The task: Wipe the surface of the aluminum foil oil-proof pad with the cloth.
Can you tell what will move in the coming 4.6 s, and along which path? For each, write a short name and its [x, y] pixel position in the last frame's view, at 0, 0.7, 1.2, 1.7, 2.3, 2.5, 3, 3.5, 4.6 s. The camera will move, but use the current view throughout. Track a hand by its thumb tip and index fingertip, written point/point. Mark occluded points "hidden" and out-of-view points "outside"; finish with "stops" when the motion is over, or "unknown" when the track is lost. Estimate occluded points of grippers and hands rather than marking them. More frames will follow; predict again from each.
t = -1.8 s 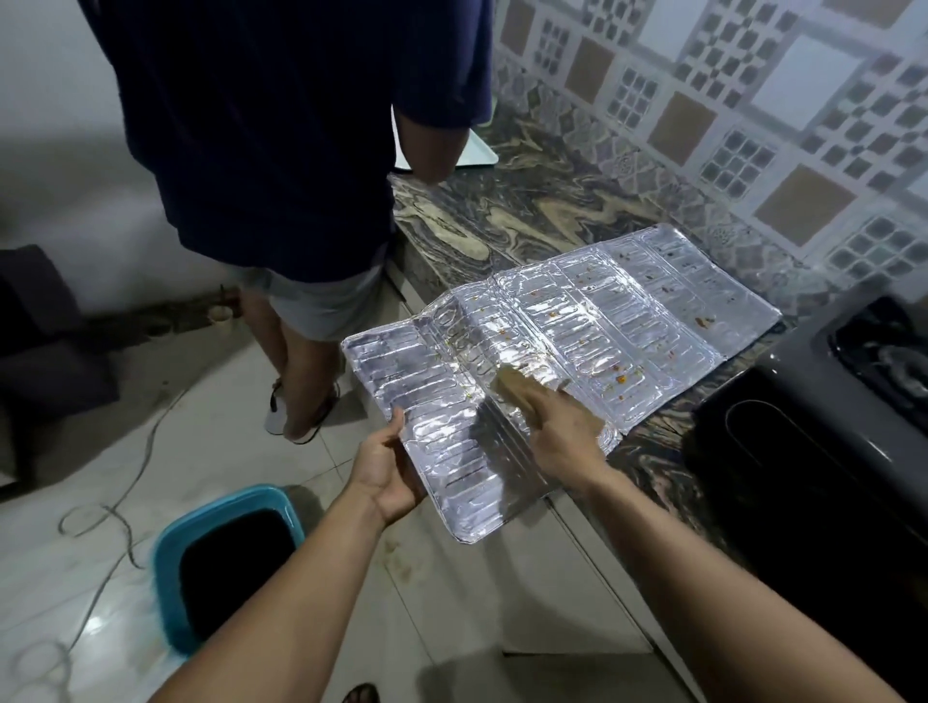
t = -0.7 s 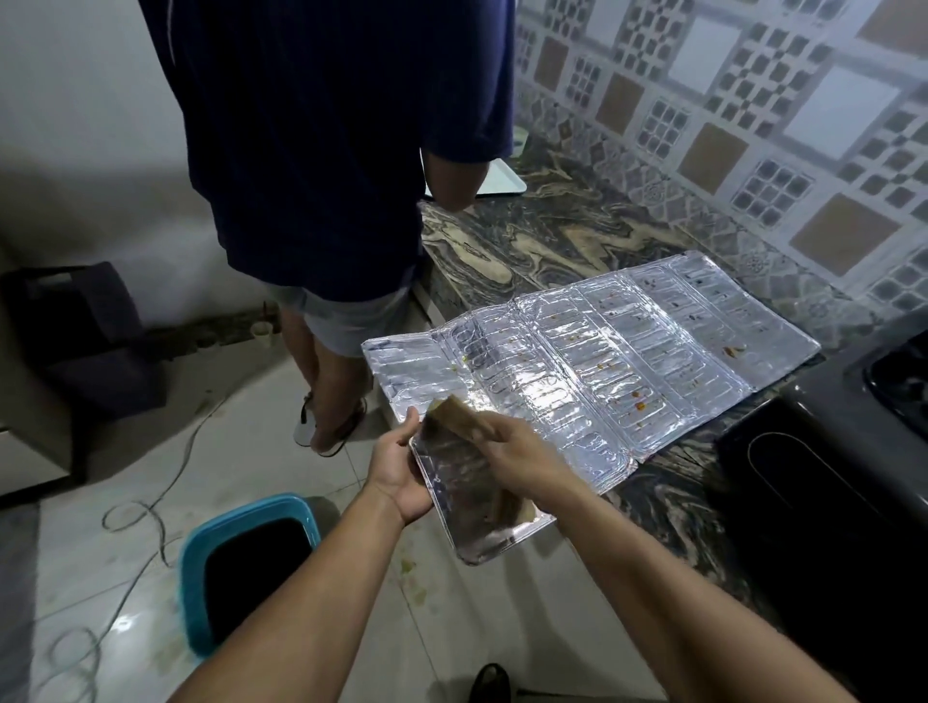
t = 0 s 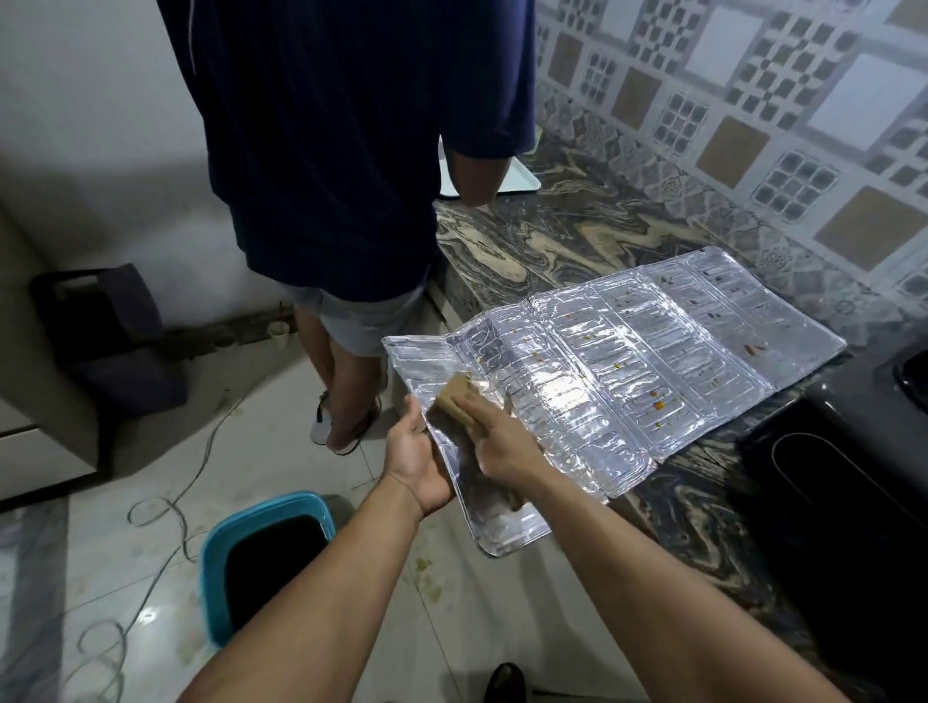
brown wiping cloth: [461, 403] [605, 408] [526, 420] [508, 450] [517, 523] [516, 508] [551, 548] [544, 424] [485, 360]
left hand: [417, 393]/[475, 395] [458, 411]/[488, 419] [456, 412]/[493, 423] [441, 408]/[495, 427] [441, 404]/[490, 422] [440, 405]/[496, 432] [444, 407]/[492, 428] [428, 410]/[460, 417] [419, 364]/[448, 364]
right hand: [464, 425]/[450, 400] [637, 398]/[613, 376] [532, 437]/[511, 409] [533, 475]/[495, 432] [526, 510]/[501, 505] [546, 527]/[491, 478] [568, 524]/[518, 522] [516, 445]/[501, 429] [481, 365]/[462, 354]

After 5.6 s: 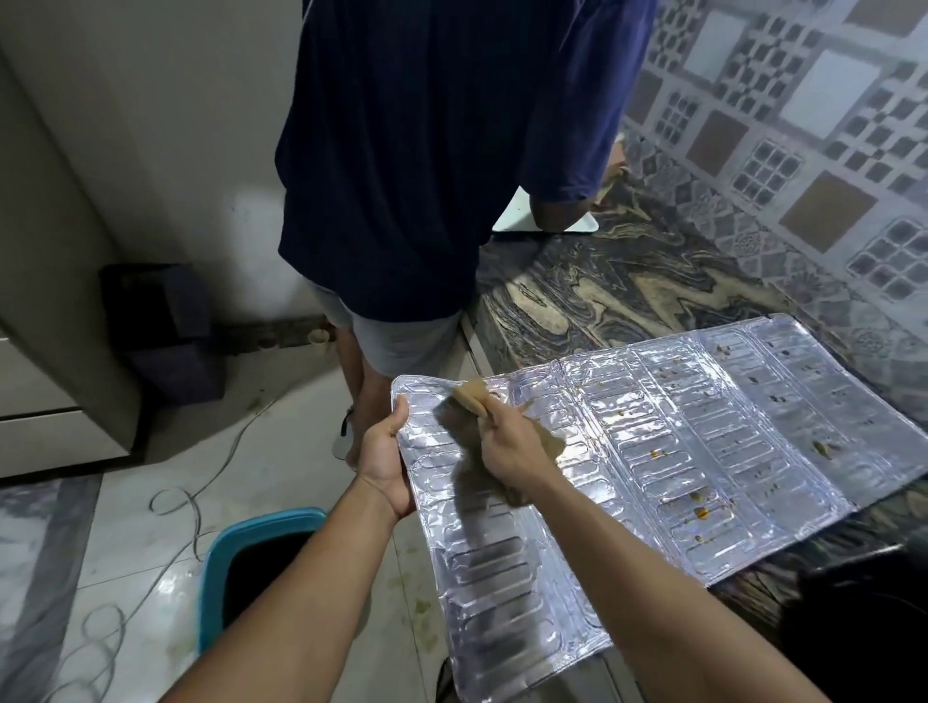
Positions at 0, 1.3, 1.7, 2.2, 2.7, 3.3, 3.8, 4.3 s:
silver aluminum foil pad: [655, 461] [643, 450] [640, 454] [643, 455] [640, 454] [655, 457] [662, 432] [627, 465]
brown wiping cloth: [481, 406] [509, 396] [443, 416] [408, 386] [492, 381] [445, 482] [585, 475] [653, 437]
left hand: [410, 398]/[454, 409] [403, 396]/[447, 410] [410, 389]/[459, 405] [386, 379]/[440, 387] [364, 371]/[451, 389] [352, 369]/[419, 400] [428, 481]/[431, 470] [408, 473]/[401, 461]
right hand: [482, 412]/[467, 403] [519, 392]/[512, 384] [449, 433]/[430, 415] [424, 399]/[397, 380] [510, 373]/[487, 354] [462, 478]/[436, 482] [619, 454]/[621, 421] [635, 465]/[629, 431]

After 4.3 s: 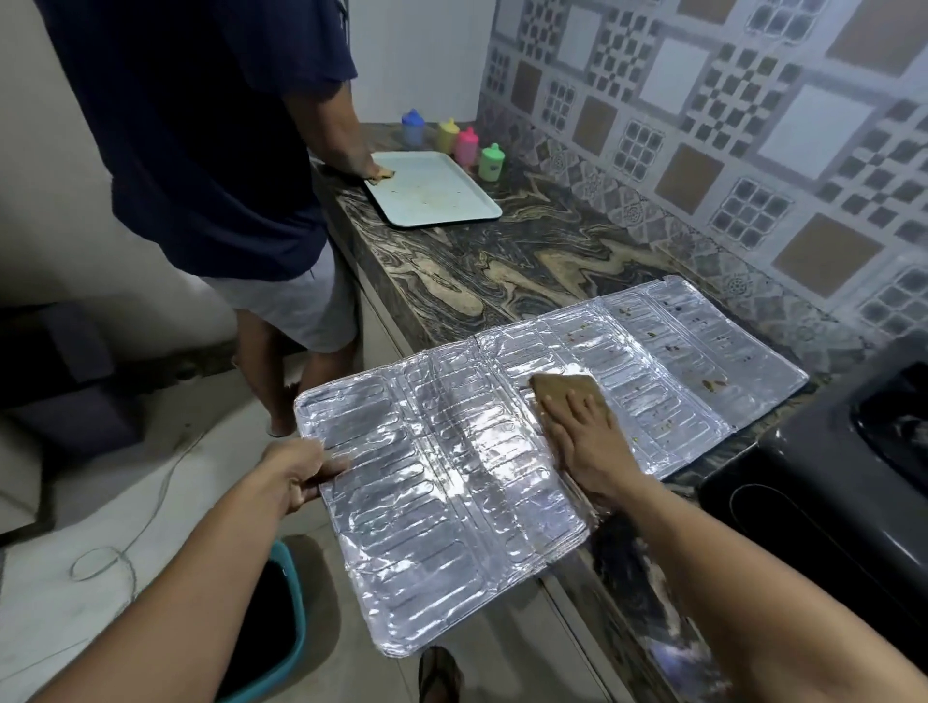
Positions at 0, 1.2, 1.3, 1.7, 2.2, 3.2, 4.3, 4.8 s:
silver aluminum foil pad: [548, 423] [553, 375] [551, 369] [542, 385] [543, 401] [558, 409] [564, 378] [557, 396]
brown wiping cloth: [566, 394] [542, 398] [554, 394] [540, 410] [634, 370] [526, 328] [483, 330] [545, 312]
left hand: [344, 470]/[337, 461] [508, 445]/[468, 382] [511, 442]/[470, 378] [527, 447]/[473, 378] [527, 450]/[475, 381] [529, 447]/[478, 381] [526, 447]/[474, 377] [527, 449]/[473, 384]
right hand: [553, 421]/[546, 392] [559, 439]/[529, 408] [575, 431]/[549, 399] [537, 454]/[525, 430] [631, 397]/[618, 373] [541, 361]/[516, 336] [481, 364]/[462, 345] [511, 337]/[514, 317]

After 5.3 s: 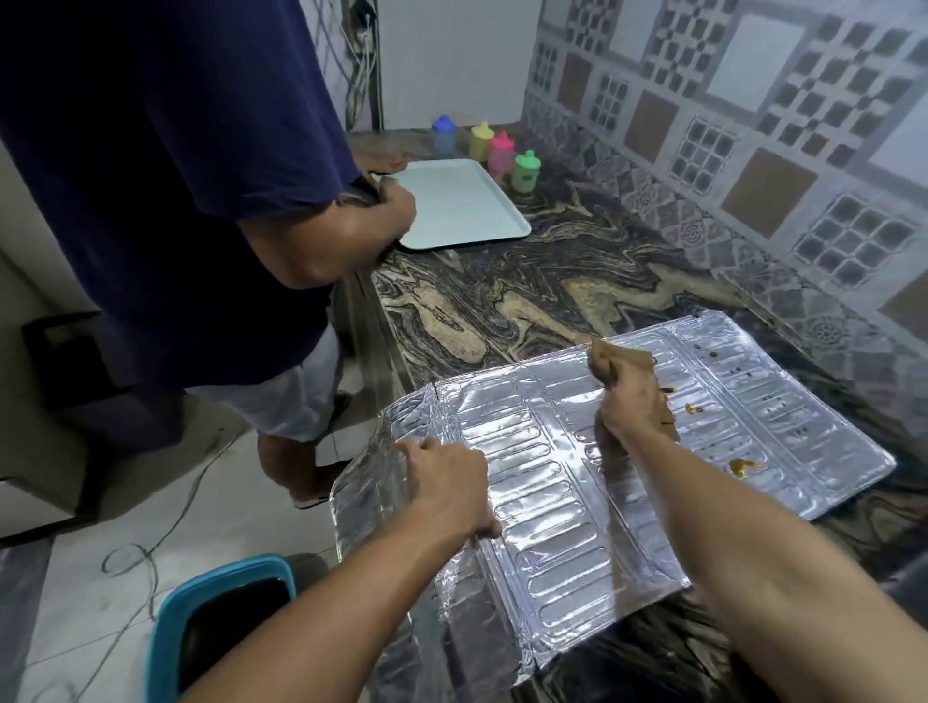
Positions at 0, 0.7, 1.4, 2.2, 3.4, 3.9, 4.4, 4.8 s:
silver aluminum foil pad: [558, 471] [555, 490] [483, 517] [513, 492] stops
brown wiping cloth: [632, 368] [686, 475] [529, 442] [596, 370] [595, 458] [658, 433] [600, 435] [709, 487]
left hand: [498, 526]/[453, 480] [527, 542]/[487, 434] [504, 533]/[470, 419] [501, 534]/[466, 457] [497, 519]/[477, 449] [502, 530]/[474, 448] [498, 524]/[474, 450] [492, 538]/[475, 450]
right hand: [618, 384]/[607, 367] [674, 501]/[661, 473] [492, 485]/[494, 448] [595, 409]/[579, 370] [696, 444]/[716, 410] [635, 440]/[658, 416] [606, 466]/[587, 438] [690, 515]/[721, 481]

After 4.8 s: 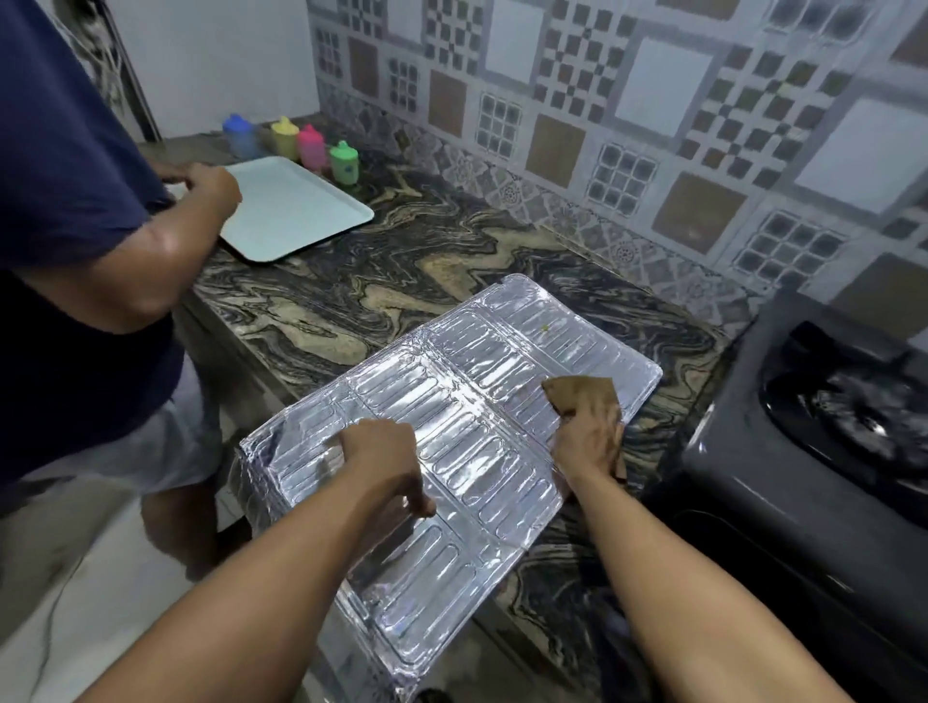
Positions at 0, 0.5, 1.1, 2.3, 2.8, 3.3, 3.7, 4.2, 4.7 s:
silver aluminum foil pad: [435, 467] [420, 444] [423, 449] [430, 441] stops
brown wiping cloth: [583, 399] [531, 429] [541, 347] [503, 327] [537, 289] [406, 379] [408, 347] [466, 330] [460, 323]
left hand: [432, 515]/[388, 445] [474, 477]/[403, 395] [475, 476]/[403, 392] [461, 476]/[401, 392] [463, 475]/[402, 391] [466, 474]/[404, 401] [462, 472]/[402, 391] stops
right hand: [576, 426]/[589, 392] [514, 450]/[536, 412] [551, 370]/[546, 353] [477, 349]/[475, 327] [543, 308]/[539, 285] [435, 385]/[423, 366] [428, 364]/[409, 345] [487, 351]/[472, 329] [465, 327]/[455, 307]

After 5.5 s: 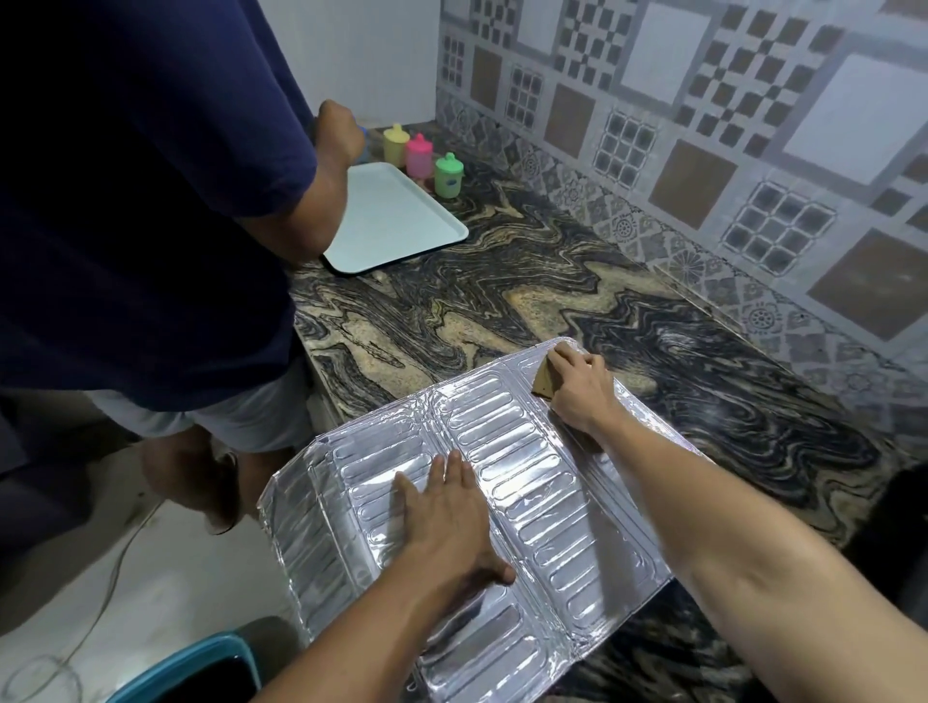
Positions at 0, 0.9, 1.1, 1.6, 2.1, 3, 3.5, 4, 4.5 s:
silver aluminum foil pad: [490, 519] [482, 531] [481, 545] [472, 527] [480, 523] [458, 536] [447, 561] [453, 546] [459, 543]
brown wiping cloth: [550, 377] [634, 489] [498, 467] [500, 427] [579, 384] [620, 530] [459, 494] [549, 460] [476, 466]
left hand: [517, 574]/[461, 451] [521, 579]/[463, 453] [512, 570]/[460, 455] [516, 575]/[441, 448] [518, 570]/[442, 448] [444, 552]/[439, 471] [439, 553]/[393, 430] [439, 541]/[391, 435] [426, 511]/[400, 448]
right hand: [562, 393]/[552, 348] [649, 512]/[656, 475] [489, 492]/[481, 461] [527, 392]/[532, 377] [559, 406]/[556, 381] [610, 568]/[600, 493] [429, 535]/[434, 475] [539, 494]/[532, 446] [469, 508]/[461, 453]

